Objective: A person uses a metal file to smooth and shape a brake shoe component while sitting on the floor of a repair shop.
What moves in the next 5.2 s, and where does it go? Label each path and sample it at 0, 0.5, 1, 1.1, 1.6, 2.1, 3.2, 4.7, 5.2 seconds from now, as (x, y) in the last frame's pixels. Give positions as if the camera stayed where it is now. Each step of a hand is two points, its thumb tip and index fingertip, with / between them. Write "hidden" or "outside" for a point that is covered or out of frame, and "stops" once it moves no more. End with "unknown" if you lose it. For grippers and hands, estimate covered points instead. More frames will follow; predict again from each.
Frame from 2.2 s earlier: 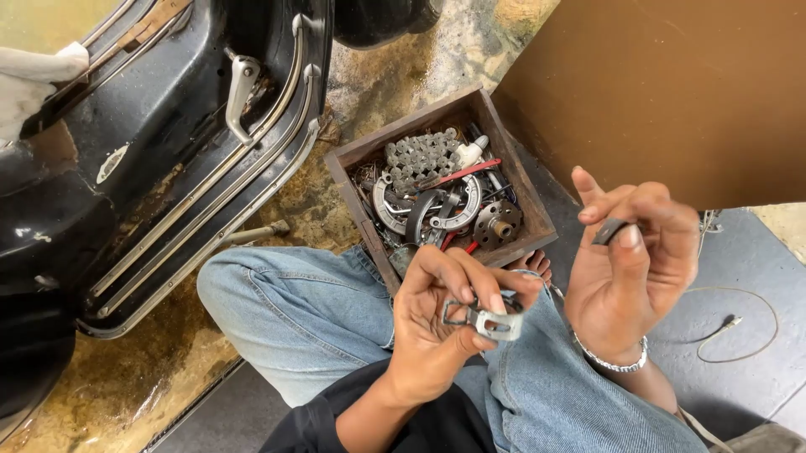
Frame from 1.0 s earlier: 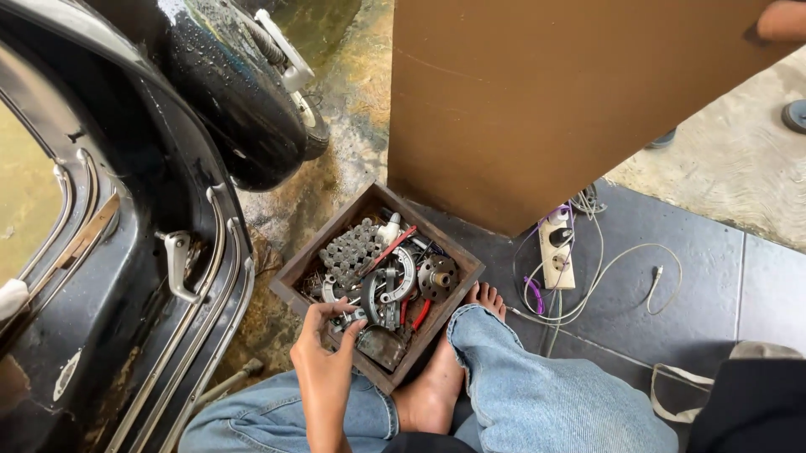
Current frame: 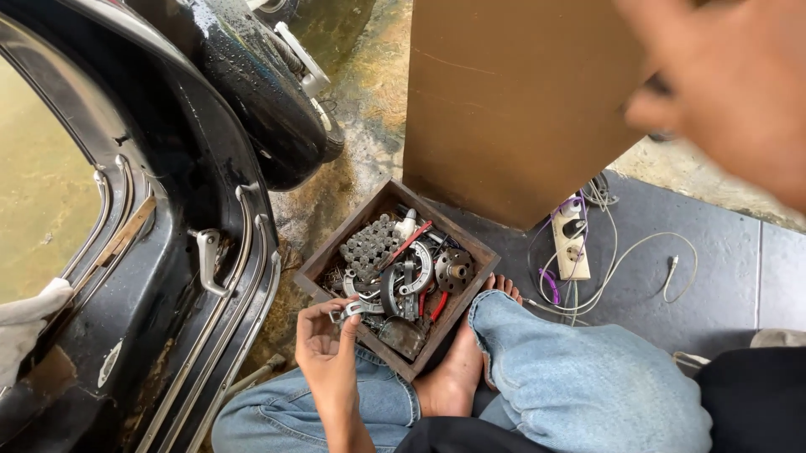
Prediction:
silver metal ring clamp: (351, 310) (330, 326) (375, 375) (377, 378) (378, 369) (383, 377) (389, 383) (390, 382) (398, 379)
flat dark metal file strip: (659, 86) (470, 182) (426, 333) (421, 344) (418, 351) (423, 355) (426, 370) (417, 371) (422, 352)
left hand: (357, 319)/(336, 310) (344, 332)/(317, 317) (391, 380)/(373, 358) (391, 379)/(377, 362) (384, 375)/(366, 362) (388, 378)/(367, 380) (393, 380)/(373, 384) (394, 376)/(373, 386) (400, 374)/(379, 385)
right hand: (614, 136)/(581, 6) (470, 202)/(437, 158) (441, 332)/(438, 328) (437, 338)/(433, 336) (429, 349)/(424, 339) (439, 348)/(434, 344) (444, 364)/(435, 360) (436, 362)/(424, 352) (433, 347)/(426, 338)

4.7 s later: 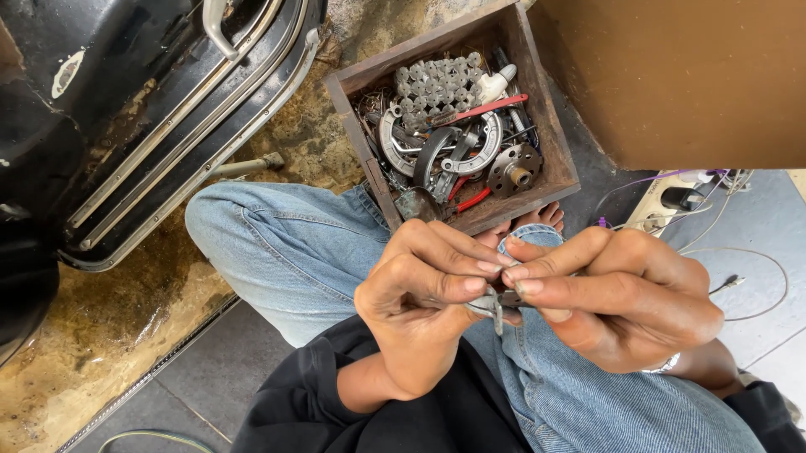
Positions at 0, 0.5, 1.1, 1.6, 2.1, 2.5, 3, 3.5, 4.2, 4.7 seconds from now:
silver metal ring clamp: (492, 305) (503, 306) (510, 312) (514, 314) (510, 310) (510, 303) (511, 290) (509, 290) (502, 291) (535, 287)
flat dark metal file strip: (514, 298) (532, 280) (532, 290) (535, 296) (531, 298) (529, 287) (533, 273) (534, 274) (536, 288) (586, 270)
left hand: (501, 300)/(467, 297) (508, 301)/(473, 298) (517, 310)/(480, 307) (522, 310)/(479, 316) (516, 302)/(479, 306) (520, 301)/(479, 300) (517, 292)/(483, 290) (517, 289)/(480, 289) (515, 294)/(477, 287) (561, 337)/(521, 269)
right hand: (545, 303)/(538, 284) (550, 283)/(550, 269) (562, 292)/(557, 278) (561, 295)/(559, 285) (552, 304)/(552, 285) (549, 287)/(551, 267) (543, 271)/(551, 249) (545, 273)/(548, 253) (548, 288)/(550, 267) (615, 271)/(606, 254)

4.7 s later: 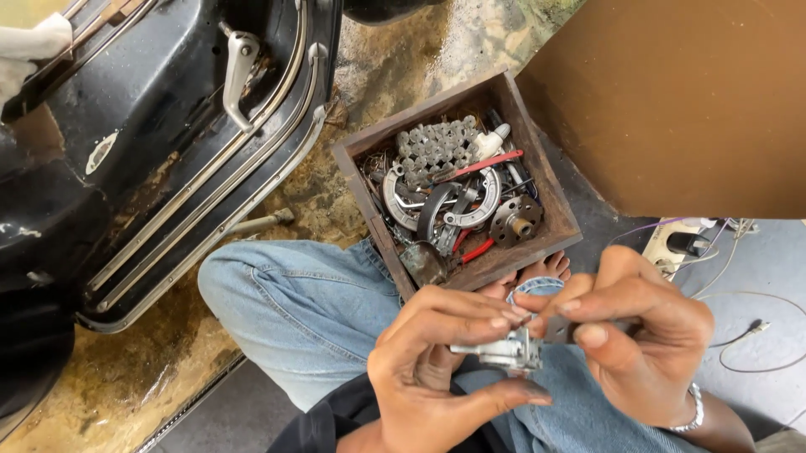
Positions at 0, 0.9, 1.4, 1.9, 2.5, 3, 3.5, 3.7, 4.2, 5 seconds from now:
silver metal ring clamp: (509, 351) (455, 262) (481, 309) (486, 314) (478, 306) (483, 301) (484, 301) (484, 302) (482, 302) (489, 323)
flat dark metal file strip: (560, 330) (533, 251) (524, 294) (531, 302) (531, 297) (526, 295) (524, 295) (525, 296) (523, 301) (526, 319)
left hand: (537, 399)/(493, 335) (478, 305)/(447, 241) (502, 346)/(492, 288) (513, 348)/(501, 285) (506, 337)/(486, 274) (510, 329)/(481, 279) (511, 326)/(482, 280) (510, 327)/(481, 280) (511, 325)/(483, 280) (503, 353)/(471, 338)
right hand: (587, 330)/(577, 314) (511, 275)/(528, 235) (526, 318)/(537, 289) (530, 316)/(545, 292) (536, 302)/(552, 283) (536, 302)/(554, 293) (533, 306)/(546, 287) (536, 304)/(546, 288) (536, 314)/(548, 290) (553, 329)/(555, 313)

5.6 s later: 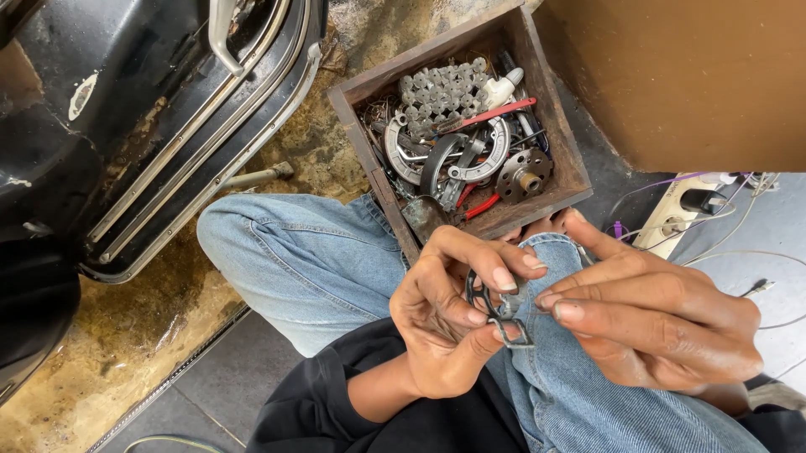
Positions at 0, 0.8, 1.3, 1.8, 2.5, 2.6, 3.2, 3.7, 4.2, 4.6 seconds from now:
silver metal ring clamp: (497, 306) (493, 297) (495, 293) (499, 295) (498, 293) (496, 292) (499, 295) (488, 270) (499, 253) (411, 176)
flat dark metal file strip: (539, 310) (534, 305) (529, 304) (531, 302) (527, 302) (526, 298) (530, 296) (570, 133) (517, 151) (511, 152)
left hand: (513, 330)/(470, 321) (507, 325)/(468, 317) (508, 319)/(468, 310) (509, 320)/(474, 312) (509, 316)/(472, 308) (510, 316)/(473, 309) (508, 319)/(474, 312) (515, 299)/(434, 247) (488, 265)/(471, 233) (405, 180)/(410, 171)
right hand: (579, 331)/(571, 316) (572, 336)/(566, 313) (570, 334)/(563, 309) (570, 333)/(563, 306) (566, 331)/(559, 304) (567, 326)/(560, 300) (567, 320)/(564, 295) (566, 147)/(564, 117) (512, 163)/(516, 143) (517, 164)/(517, 150)

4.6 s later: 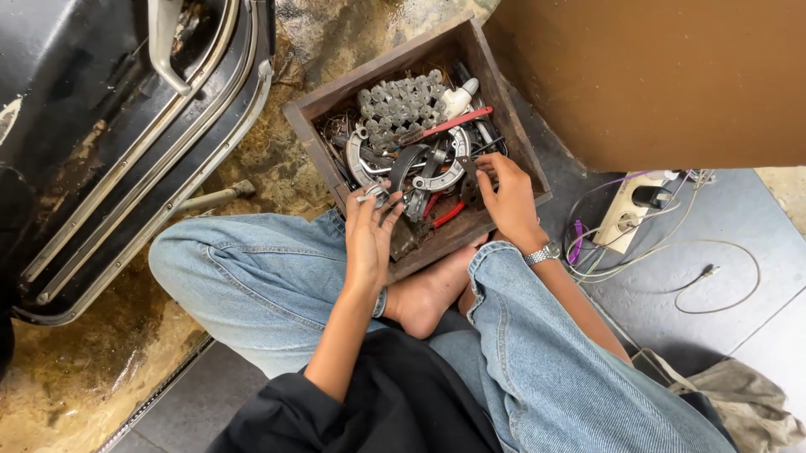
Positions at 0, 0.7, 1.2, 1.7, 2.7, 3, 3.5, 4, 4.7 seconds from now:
silver metal ring clamp: (377, 194) (406, 217) (408, 230) (402, 261) (389, 309) (401, 302) (401, 252) (361, 244) (390, 252)
flat dark metal file strip: (472, 171) (470, 194) stops
red-handled brush: (448, 125) (425, 138) (380, 315) (357, 289) (298, 421) (319, 372) hidden hidden hidden
left hand: (371, 198)/(375, 188) (406, 237)/(389, 188) (418, 258)/(400, 219) (414, 286)/(394, 244) (410, 325)/(378, 288) (415, 321)/(389, 278) (412, 278)/(388, 238) (387, 278)/(364, 236) (400, 279)/(383, 236)
right hand: (480, 177)/(480, 163) (470, 130)/(464, 119) (487, 217)/(471, 204) (522, 171)/(507, 155) (518, 214)/(507, 206) (521, 182)/(516, 173) (530, 345)/(523, 373) unknown

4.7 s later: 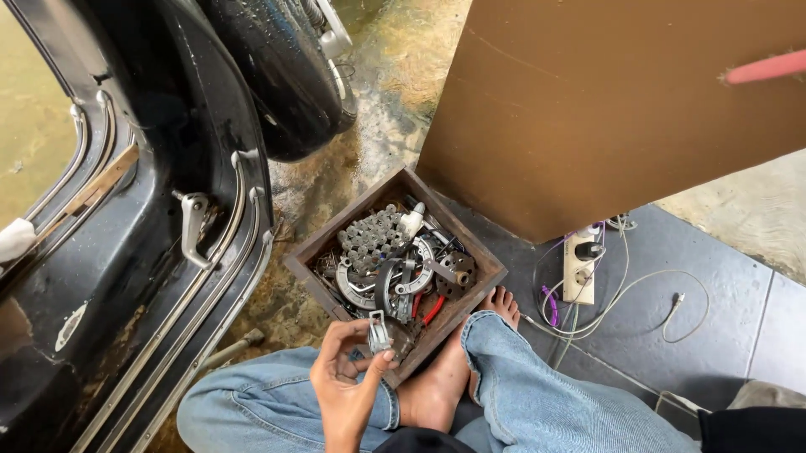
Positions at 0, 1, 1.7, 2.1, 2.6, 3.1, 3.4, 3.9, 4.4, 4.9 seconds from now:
silver metal ring clamp: (379, 335) (364, 334) (360, 324) (378, 341) (376, 350) (369, 350) (375, 348) (383, 341) (391, 329) (382, 341)
red-handled brush: (787, 64) hidden (424, 314) (414, 291) (458, 277) (423, 335) (417, 346) (450, 290) (422, 296) (412, 312)
left hand: (393, 356)/(370, 323) (378, 350)/(351, 313) (382, 339)/(344, 297) (398, 351)/(372, 324) (403, 364)/(374, 332) (401, 378)/(372, 339) (393, 370)/(373, 332) (407, 361)/(378, 326) (409, 350)/(389, 316) (389, 349)/(373, 320)

